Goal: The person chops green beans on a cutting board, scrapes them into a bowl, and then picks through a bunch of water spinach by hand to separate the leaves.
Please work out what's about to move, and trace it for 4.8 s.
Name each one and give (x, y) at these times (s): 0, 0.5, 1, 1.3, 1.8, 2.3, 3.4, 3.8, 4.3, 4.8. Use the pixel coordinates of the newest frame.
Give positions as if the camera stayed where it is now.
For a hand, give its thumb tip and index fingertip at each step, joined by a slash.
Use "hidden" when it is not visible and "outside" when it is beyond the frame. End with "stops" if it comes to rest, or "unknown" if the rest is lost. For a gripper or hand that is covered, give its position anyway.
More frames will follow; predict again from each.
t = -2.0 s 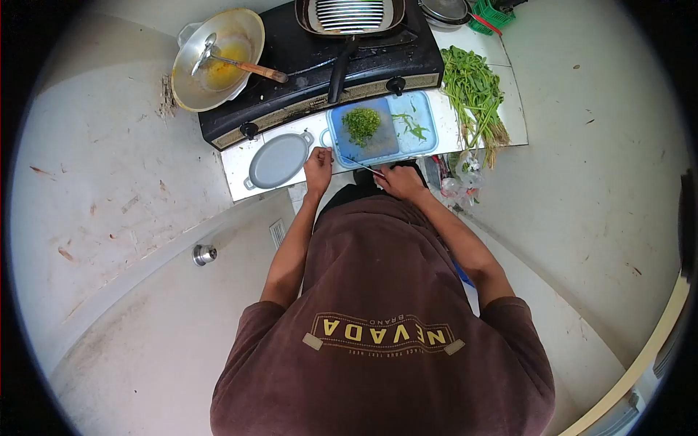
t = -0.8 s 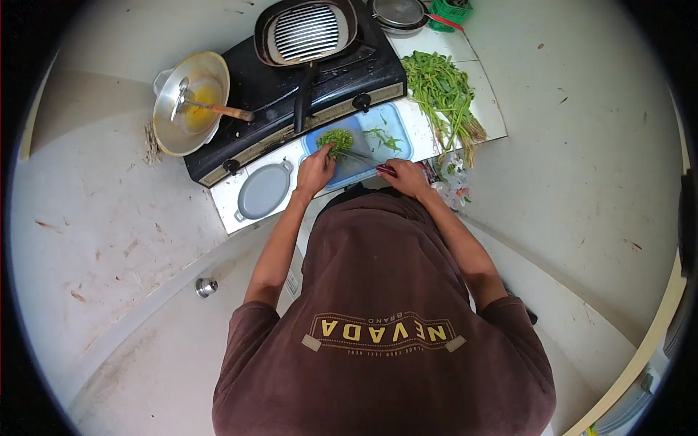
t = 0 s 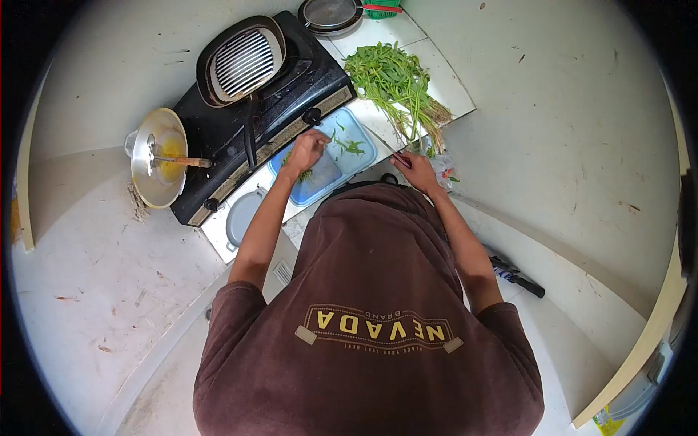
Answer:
red-handled kitchen knife: (389, 149) (388, 148) (390, 149) (395, 150) (391, 149) (346, 118) (339, 142) (336, 135) stops
small bunch of thin green stems: (340, 143) (340, 143) (341, 146) (341, 147) (339, 145) (337, 146) (326, 169) (325, 171) (323, 160) (327, 164)
left hand: (322, 146)/(328, 141) (335, 142)/(336, 140) (347, 142)/(347, 135) (343, 152)/(340, 148) (340, 150)/(340, 147) (334, 149)/(334, 144) (316, 169)/(319, 165) (316, 169)/(315, 165) (316, 163)/(317, 159) (321, 167)/(321, 162)
right hand: (392, 160)/(401, 161) (390, 159)/(397, 159) (395, 162)/(400, 160) (399, 163)/(405, 162) (395, 161)/(401, 161) (346, 143)/(355, 136) (325, 171)/(335, 168) (322, 168)/(332, 165) (326, 163)/(337, 161) (328, 161)/(333, 156)

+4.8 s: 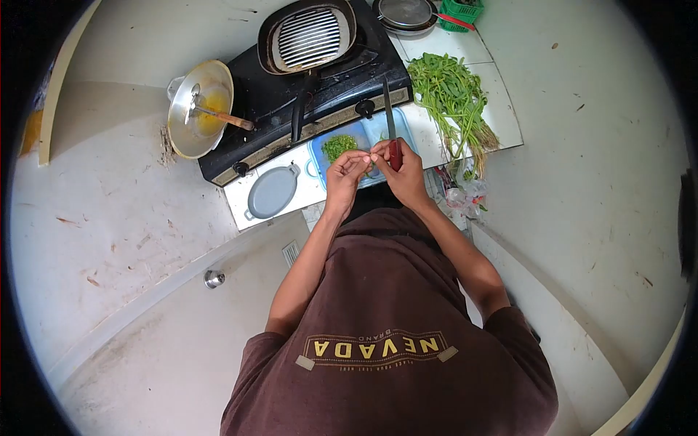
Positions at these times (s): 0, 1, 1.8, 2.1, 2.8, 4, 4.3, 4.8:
red-handled kitchen knife: (392, 129) (355, 176) (351, 180) (350, 180) (349, 178) (345, 181) (350, 180) (344, 181)
small bunch of thin green stems: (370, 159) (329, 178) (330, 181) (331, 180) hidden hidden hidden hidden
left hand: (366, 160)/(366, 155) (329, 176)/(329, 175) (328, 180)/(328, 178) stops
right hand: (374, 156)/(380, 152) (366, 188)/(375, 187) (359, 190)/(367, 189) (360, 190)/(369, 189) (359, 188)/(368, 184) (353, 189)/(364, 183) (360, 191)/(371, 184) (352, 190)/(363, 185)

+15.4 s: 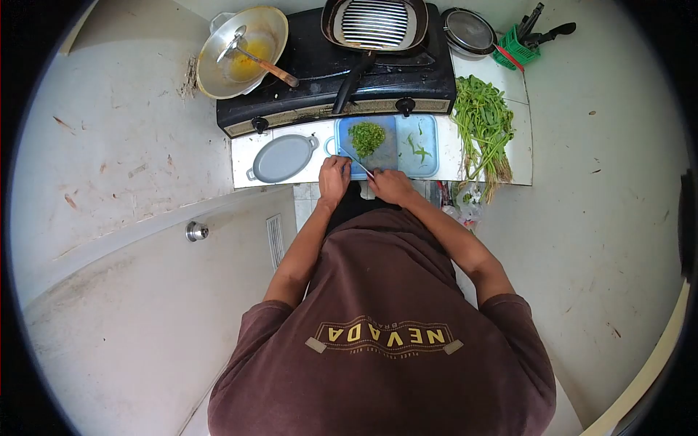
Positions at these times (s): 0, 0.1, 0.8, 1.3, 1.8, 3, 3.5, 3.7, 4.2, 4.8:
red-handled kitchen knife: (362, 167) (363, 169) (363, 169) (364, 165) (364, 169) (360, 170) (361, 171) (359, 171) (365, 163) (371, 156)
right hand: (370, 181)/(379, 179) (370, 182)/(379, 180) (370, 182)/(380, 180) (371, 180)/(382, 178) (370, 182)/(380, 180) (367, 181)/(376, 178) (368, 183)/(378, 180) (366, 182)/(376, 179) (372, 176)/(382, 174) (376, 168)/(387, 166)

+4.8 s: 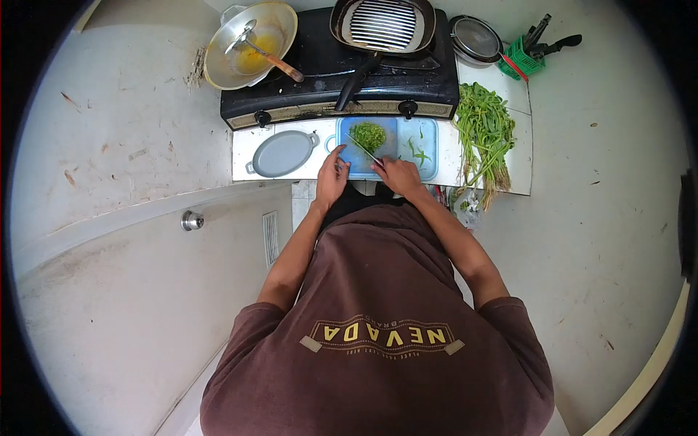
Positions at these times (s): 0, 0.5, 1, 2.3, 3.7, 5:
red-handled kitchen knife: (371, 156) (381, 162) (426, 177) (448, 205) (455, 201) (459, 198)
left hand: (348, 164)/(345, 151) (360, 159)/(363, 142) (400, 144)/(405, 138) (418, 148)/(422, 149) (421, 149)/(420, 146) (430, 158)/(431, 158)
right hand: (374, 168)/(386, 167) (385, 173)/(396, 170) (422, 185)/(425, 192) (442, 209)/(438, 217) (450, 207)/(448, 215) (453, 205)/(450, 211)

